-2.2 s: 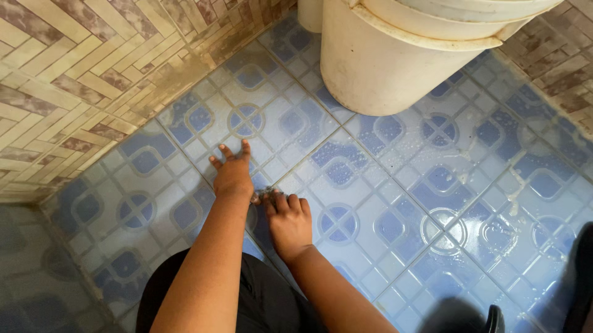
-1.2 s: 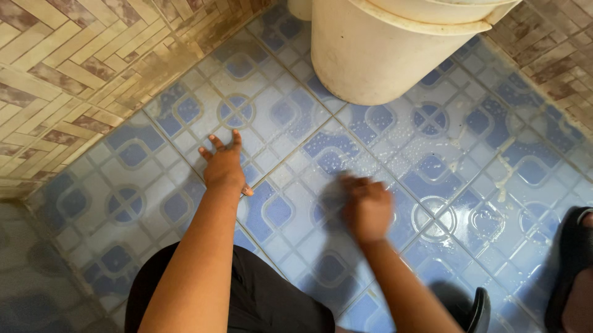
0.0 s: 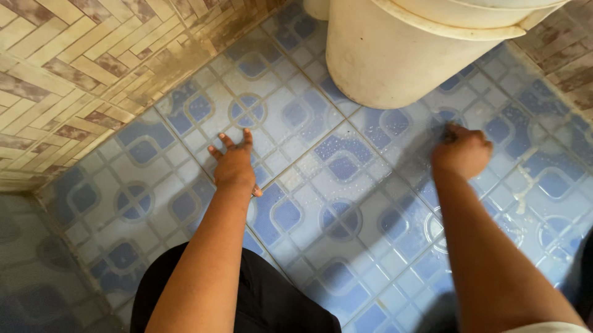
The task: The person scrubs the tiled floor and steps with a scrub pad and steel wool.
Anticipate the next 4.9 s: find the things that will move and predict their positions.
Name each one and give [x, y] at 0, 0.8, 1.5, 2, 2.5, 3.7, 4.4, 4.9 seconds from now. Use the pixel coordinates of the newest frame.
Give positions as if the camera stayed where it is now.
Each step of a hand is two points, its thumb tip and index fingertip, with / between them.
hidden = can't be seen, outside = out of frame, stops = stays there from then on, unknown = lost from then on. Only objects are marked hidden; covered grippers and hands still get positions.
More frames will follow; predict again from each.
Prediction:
steel wool scrubber: [449, 135] [470, 157] [465, 164] [351, 201] [454, 152] [438, 166] [450, 165] [414, 164]
left hand: [257, 200]/[245, 124] [265, 193]/[259, 134] [353, 197]/[326, 166] [354, 180]/[332, 157] [348, 185]/[324, 165] [378, 194]/[354, 173] [383, 191]/[359, 171] [363, 185]/[349, 173]
right hand: [454, 136]/[452, 126] [474, 160]/[471, 150] [475, 175]/[464, 163] [356, 211]/[346, 200] [459, 160]/[449, 152] [449, 176]/[438, 168] [456, 181]/[450, 166] [426, 173]/[414, 162]

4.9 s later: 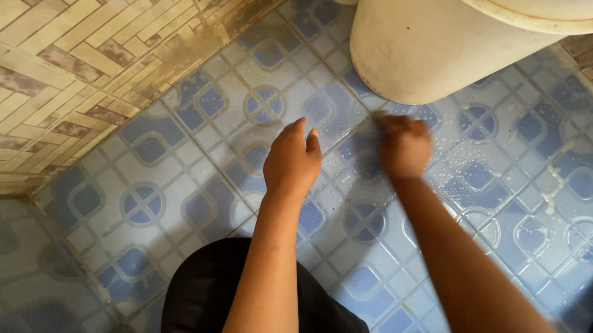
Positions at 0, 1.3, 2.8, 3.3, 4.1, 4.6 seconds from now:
steel wool scrubber: [380, 118] [325, 166] [472, 98] [322, 138] [394, 101] [482, 111]
left hand: [313, 133]/[301, 122] [304, 125]/[296, 114] [269, 130]/[263, 118] [283, 142]/[276, 123] [300, 165]/[282, 111] [290, 168]/[280, 96]
right hand: [393, 129]/[380, 117] [335, 182]/[326, 167] [475, 104]/[470, 97] [333, 155]/[320, 139] [404, 114]/[392, 100] [490, 122]/[479, 112]

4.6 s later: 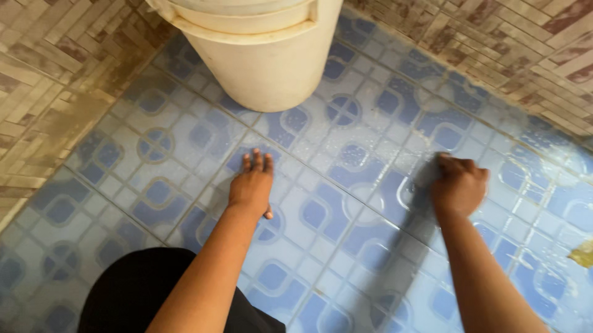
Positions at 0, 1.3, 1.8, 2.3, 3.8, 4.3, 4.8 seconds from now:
steel wool scrubber: [443, 161] [377, 144] [479, 158] [353, 126] [517, 170] [402, 119] [484, 172]
left hand: [270, 217]/[260, 151] [291, 202]/[312, 140] [291, 200]/[312, 138] [291, 198]/[331, 142] [280, 200]/[332, 147] [279, 193]/[332, 147] [280, 178]/[331, 139]
right hand: [450, 171]/[440, 162] [382, 151]/[380, 147] [479, 166]/[481, 165] [360, 142]/[356, 130] [514, 183]/[518, 171] [406, 132]/[398, 120] [479, 181]/[479, 173]

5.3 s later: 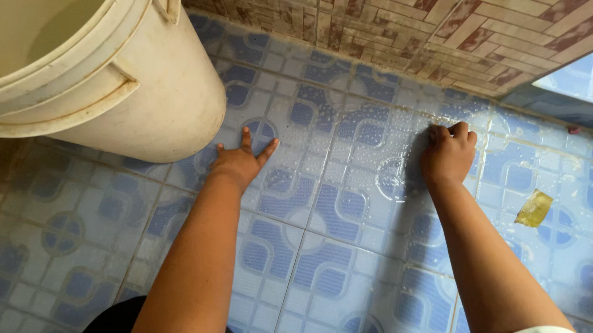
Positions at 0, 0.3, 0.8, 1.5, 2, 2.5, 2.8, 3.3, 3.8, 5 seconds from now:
steel wool scrubber: [435, 132] [406, 176] [325, 221] [268, 248] [393, 198] [250, 266] [363, 192] [357, 184] [350, 175] [268, 208]
left hand: [230, 183]/[275, 141] [237, 179]/[272, 155] [250, 252]/[258, 218] [257, 228]/[254, 208] [260, 222]/[246, 203] [250, 208]/[243, 203] [256, 208]/[244, 200] [252, 202]/[238, 194] [253, 206]/[239, 197] [257, 205]/[243, 195]
right hand: [436, 134]/[432, 130] [404, 184]/[400, 172] [336, 230]/[331, 219] [288, 262]/[272, 246] [394, 213]/[391, 202] [257, 273]/[248, 266] [370, 205]/[362, 195] [243, 273]/[234, 258] [356, 191]/[350, 180] [281, 221]/[270, 208]

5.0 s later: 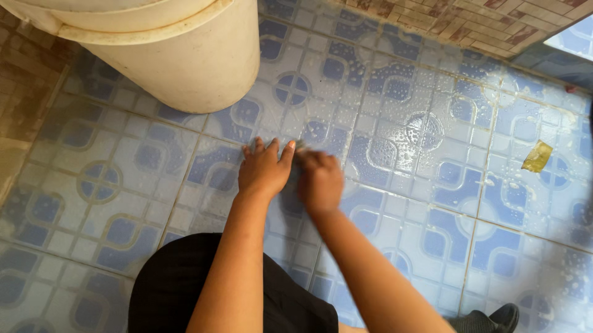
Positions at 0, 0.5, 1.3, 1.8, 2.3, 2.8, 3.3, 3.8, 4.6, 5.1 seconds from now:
steel wool scrubber: [302, 151] [417, 122] [377, 147] [309, 175] [418, 151] [313, 170] [419, 147] [400, 169] [477, 189] [421, 183]
left hand: [292, 146]/[275, 139] [290, 146]/[272, 140] [291, 145]/[274, 139] [294, 150]/[278, 139] [292, 152]/[275, 140] [294, 155]/[276, 139] [298, 160]/[281, 139] [289, 193]/[276, 156] [354, 209]/[364, 153] [343, 188]/[353, 153]
right hand: [314, 165]/[304, 151] [421, 140]/[413, 126] [384, 162]/[378, 154] [324, 190]/[317, 177] [420, 168]/[415, 155] [329, 184]/[319, 173] [419, 163]/[414, 149] [408, 184]/[397, 172] [480, 205]/[477, 192] [431, 201]/[426, 188]

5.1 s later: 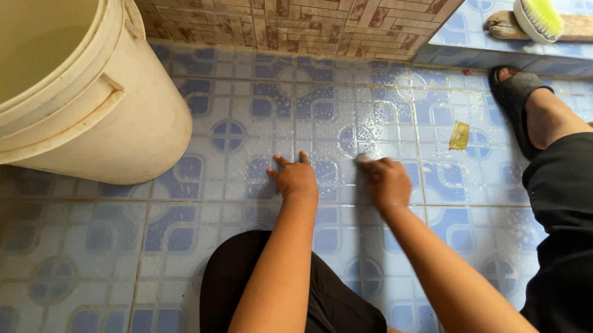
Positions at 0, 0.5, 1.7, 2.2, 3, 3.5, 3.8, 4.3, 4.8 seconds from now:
steel wool scrubber: [362, 161] [394, 167] [394, 169] [380, 165] [397, 175] [450, 188] [398, 176] [441, 162] [339, 148]
left hand: [296, 184]/[297, 149] [305, 177]/[304, 152] [327, 187]/[308, 150] [332, 173]/[330, 145] [316, 158]/[327, 143] [317, 161]/[330, 139] [316, 157]/[327, 137] [315, 157]/[328, 133] [321, 156]/[329, 131]
right hand: [375, 175]/[367, 165] [398, 177]/[394, 165] [396, 181]/[393, 173] [381, 185]/[378, 170] [401, 199]/[398, 177] [450, 205]/[446, 186] [401, 200]/[398, 178] [442, 177]/[437, 160] [346, 163]/[339, 147]

